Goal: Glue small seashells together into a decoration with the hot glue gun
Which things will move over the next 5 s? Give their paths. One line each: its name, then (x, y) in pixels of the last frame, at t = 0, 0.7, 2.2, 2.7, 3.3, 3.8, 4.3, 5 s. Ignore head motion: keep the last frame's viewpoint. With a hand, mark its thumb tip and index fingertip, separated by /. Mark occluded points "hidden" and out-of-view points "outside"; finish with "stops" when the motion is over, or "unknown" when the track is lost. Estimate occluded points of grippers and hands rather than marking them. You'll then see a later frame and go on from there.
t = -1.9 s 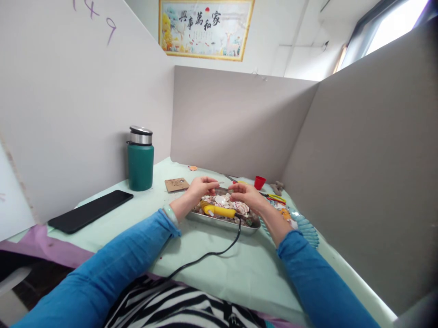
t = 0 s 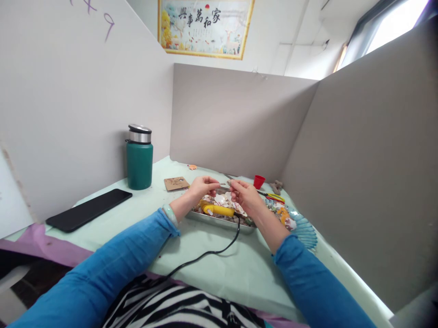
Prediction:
right hand: (231, 181)/(230, 184) (227, 188)/(226, 184) (229, 187)/(228, 188) (236, 208)/(232, 208) (236, 205)/(233, 207) (236, 209)/(233, 210) (232, 213)/(222, 215) (228, 196)/(228, 198)

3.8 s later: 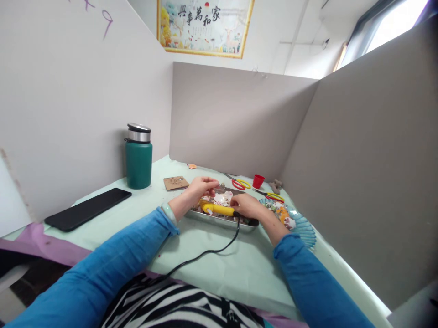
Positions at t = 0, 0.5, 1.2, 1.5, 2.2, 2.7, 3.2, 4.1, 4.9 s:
right hand: (235, 208)/(232, 209) (232, 213)/(222, 214) (227, 196)/(227, 198) (228, 192)/(230, 195) (235, 208)/(234, 210) (230, 202)/(227, 203) (234, 205)/(231, 206) (231, 185)/(229, 182) (226, 188)/(225, 187)

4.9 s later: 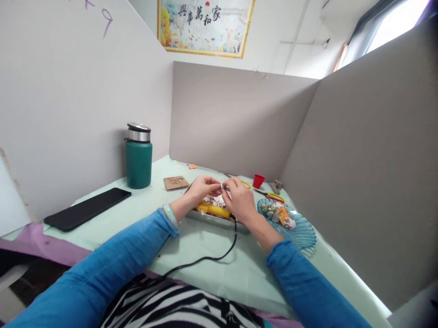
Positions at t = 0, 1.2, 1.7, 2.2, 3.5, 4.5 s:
right hand: (225, 189)/(224, 187) (225, 190)/(223, 184) (227, 188)/(228, 178) (227, 189)/(224, 189) (228, 190)/(223, 188) (228, 191)/(223, 193)

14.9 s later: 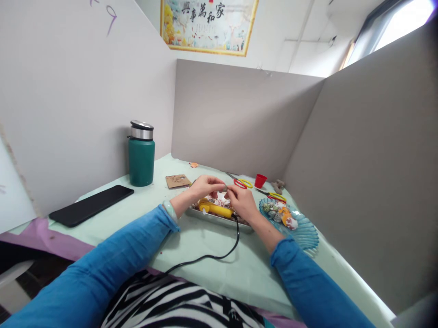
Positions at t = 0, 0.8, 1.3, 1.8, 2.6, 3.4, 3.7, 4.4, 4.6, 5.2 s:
right hand: (229, 192)/(224, 192) (231, 192)/(225, 191) (229, 193)/(224, 194) (229, 195)/(224, 198) (228, 195)/(223, 197) (227, 194)/(222, 193) (224, 192)/(223, 191) (227, 191)/(224, 180) stops

